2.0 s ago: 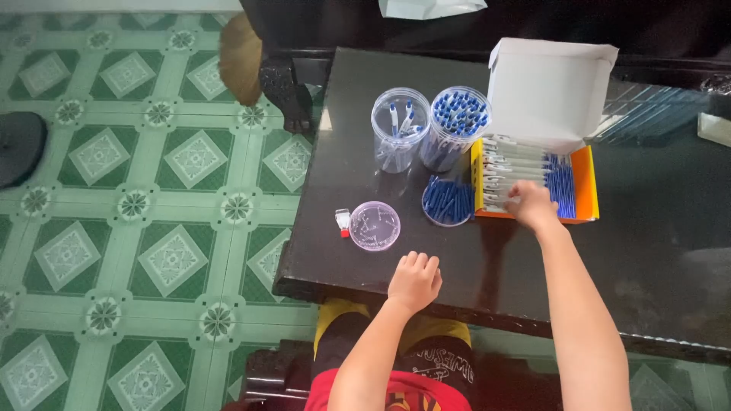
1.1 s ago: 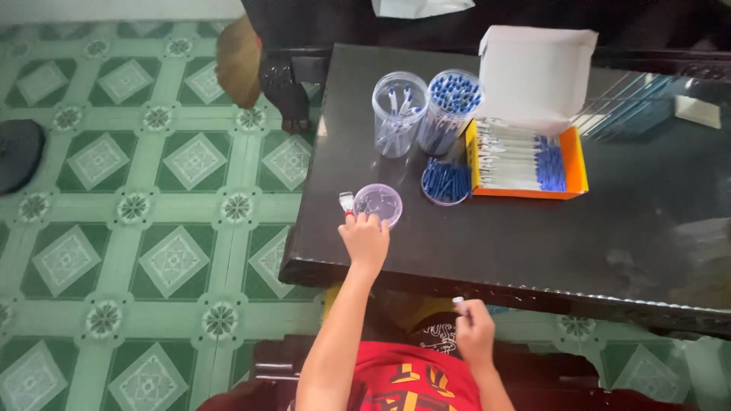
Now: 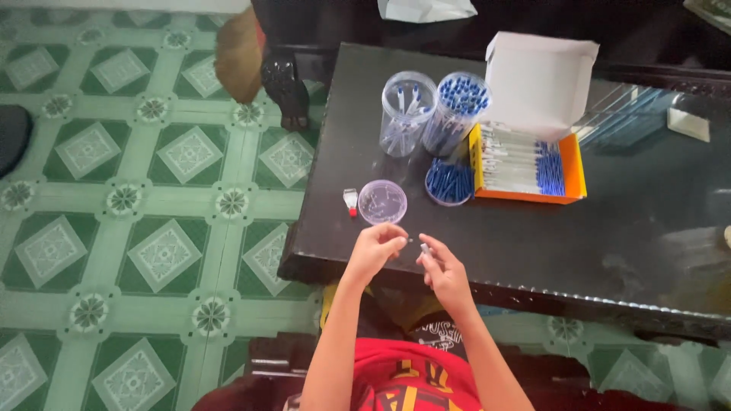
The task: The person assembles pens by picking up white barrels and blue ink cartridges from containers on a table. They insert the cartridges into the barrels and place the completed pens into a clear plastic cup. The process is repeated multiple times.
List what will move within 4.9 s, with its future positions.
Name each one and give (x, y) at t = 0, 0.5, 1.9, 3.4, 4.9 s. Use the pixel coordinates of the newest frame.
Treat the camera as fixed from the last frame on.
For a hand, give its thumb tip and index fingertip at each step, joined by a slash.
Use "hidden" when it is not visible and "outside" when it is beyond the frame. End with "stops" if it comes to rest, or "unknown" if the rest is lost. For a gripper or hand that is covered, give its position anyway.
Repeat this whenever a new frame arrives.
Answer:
white pen barrel: (427, 251) (433, 259) (452, 293) (453, 243) (466, 280)
blue ink cartridge: hidden hidden hidden (544, 241) (528, 264)
left hand: (405, 240)/(407, 235) (421, 250)/(426, 245) (456, 243)/(462, 238) (455, 238)/(460, 231) (484, 282)/(489, 277)
right hand: (427, 256)/(420, 236) (434, 267)/(427, 247) (453, 256)/(448, 248) (544, 258)/(540, 252) (544, 256)/(533, 263)

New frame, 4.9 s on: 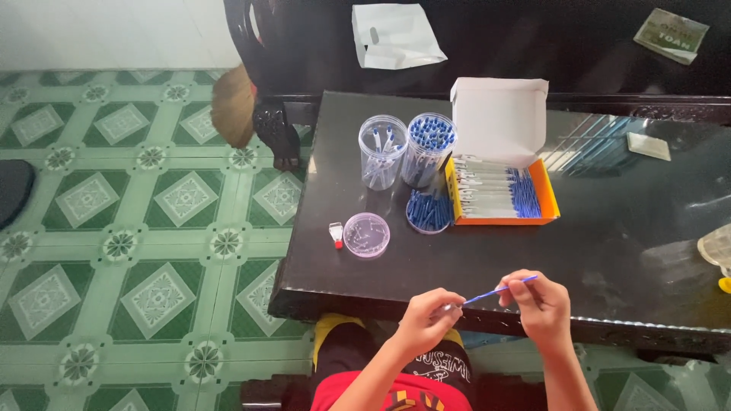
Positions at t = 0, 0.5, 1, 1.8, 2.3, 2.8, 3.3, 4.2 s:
white pen barrel: (443, 309) (440, 306) (439, 311) (391, 301) (386, 301) (383, 299) (404, 291) (420, 299)
blue ink cartridge: (498, 290) (474, 294) (455, 305) (404, 288) (399, 289) (394, 288) hidden hidden
blue pen top piece: hidden hidden hidden hidden hidden hidden (446, 259) (454, 273)
left hand: (460, 310)/(464, 305) (453, 306)/(461, 298) (450, 308)/(458, 300) (400, 297)/(406, 291) (394, 297)/(401, 296) (390, 296)/(397, 293) (413, 288)/(421, 279) (428, 299)/(435, 292)
right hand: (511, 282)/(503, 289) (471, 299)/(472, 285) (462, 301)/(461, 302) (454, 229)/(456, 230) (458, 222)/(451, 228) (453, 226)/(450, 228) (429, 266)/(429, 260) (447, 268)/(437, 291)

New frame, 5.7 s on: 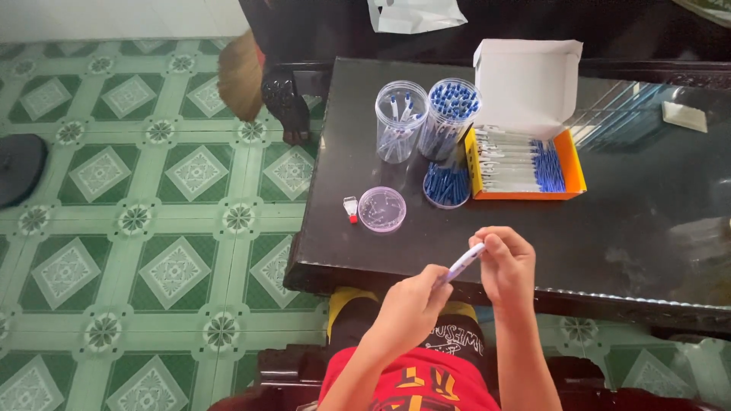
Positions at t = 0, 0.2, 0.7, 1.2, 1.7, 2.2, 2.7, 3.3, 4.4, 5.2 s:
white pen barrel: (460, 264) (462, 261) (475, 294) (475, 300) (466, 299) (469, 301) (471, 293) (473, 304) (464, 243) (478, 125)
left hand: (447, 287)/(447, 280) (442, 285)/(442, 279) (450, 322)/(452, 309) (446, 330)/(450, 311) (438, 329)/(443, 308) (441, 327)/(446, 306) (442, 321)/(446, 304) (445, 331)/(449, 308) (446, 263)/(448, 255) (431, 245)/(429, 248)
right hand: (489, 236)/(479, 235) (490, 235)/(482, 236) (513, 275)/(509, 274) (512, 283)/(506, 279) (500, 278)/(492, 289) (501, 276)/(506, 297) (504, 275)/(493, 283) (509, 294)/(482, 280) (488, 222)/(482, 229) (492, 119)/(485, 117)

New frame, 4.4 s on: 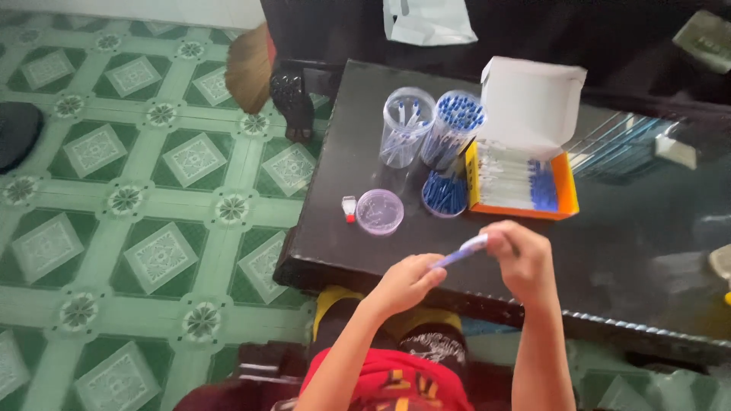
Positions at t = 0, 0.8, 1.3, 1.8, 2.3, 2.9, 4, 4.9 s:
white pen barrel: (461, 251) (483, 140) hidden hidden hidden hidden hidden hidden
white pen barrel: hidden hidden (497, 199) (481, 221) (438, 233) (407, 206) hidden hidden
left hand: (442, 270)/(444, 263) (427, 252)/(423, 256) (425, 260)/(422, 258) (427, 262)/(426, 260) (429, 259)/(425, 257) (403, 251)/(409, 251) (442, 283)/(446, 288) (454, 319)/(448, 320)
right hand: (488, 231)/(481, 239) (497, 135)/(490, 132) (493, 201)/(495, 197) (471, 214)/(475, 223) (393, 214)/(395, 216) (400, 207)/(398, 206) (451, 279)/(449, 300) (448, 314)/(445, 325)

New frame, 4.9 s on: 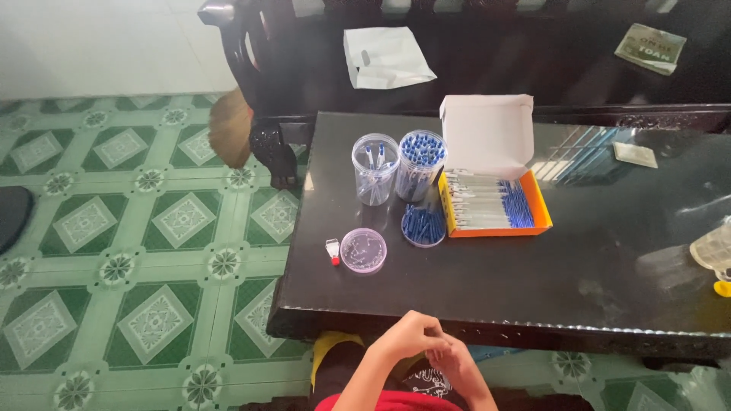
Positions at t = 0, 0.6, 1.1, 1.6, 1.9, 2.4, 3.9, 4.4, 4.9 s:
white pen barrel: hidden (452, 362) hidden hidden hidden (421, 318) (402, 334) (420, 331) (410, 317)
blue ink cartridge: hidden hidden hidden (524, 216) (542, 193) (475, 283) (465, 298) (445, 306) (423, 287)
left hand: (445, 347)/(439, 349) (462, 324)/(468, 329) (493, 350)/(497, 355) (483, 341)/(489, 347) (466, 321)/(472, 323) (451, 304)/(455, 310) (443, 327)/(446, 328) (434, 321)/(434, 331) (419, 311)/(427, 316)
right hand: (440, 342)/(439, 354) (526, 263)/(516, 267) (530, 217)/(528, 225) (532, 214)/(529, 225) (542, 210)/(538, 200) (489, 273)/(478, 280) (477, 276)/(472, 291) (459, 289)/(451, 296) (453, 256)/(446, 255)

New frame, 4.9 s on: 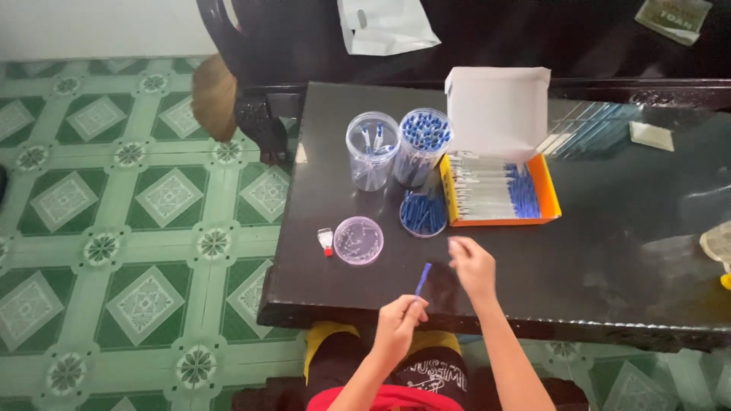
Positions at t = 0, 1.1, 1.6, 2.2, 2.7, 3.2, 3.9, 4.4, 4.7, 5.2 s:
white pen barrel: (409, 309) (400, 308) (393, 309) (409, 287) (401, 312) (357, 312) (328, 305) (378, 333) (374, 326) (363, 318)
blue ink cartridge: (424, 279) (413, 278) (404, 279) (429, 255) (445, 271) (433, 273) (425, 305) (405, 310) (395, 300) (381, 292)
blue pen top piece: hidden hidden hidden (468, 224) (482, 267) (497, 286) (475, 301) hidden hidden hidden
left hand: (418, 303)/(427, 308) (410, 301)/(418, 306) (401, 303)/(410, 308) (421, 279)/(428, 285) (428, 295)/(434, 298) (408, 290)/(408, 291) (393, 306)/(395, 310) (394, 329)/(396, 337) (385, 321)/(390, 328) (374, 315)/(381, 321)
right hand: (455, 245)/(448, 242) (429, 196)/(432, 200) (441, 198)/(439, 189) (491, 200)/(494, 188) (471, 232)/(469, 232) (462, 263)/(452, 241) (445, 290)/(435, 275) (436, 285)/(435, 279) (444, 256)/(443, 251) (420, 225)/(424, 216)

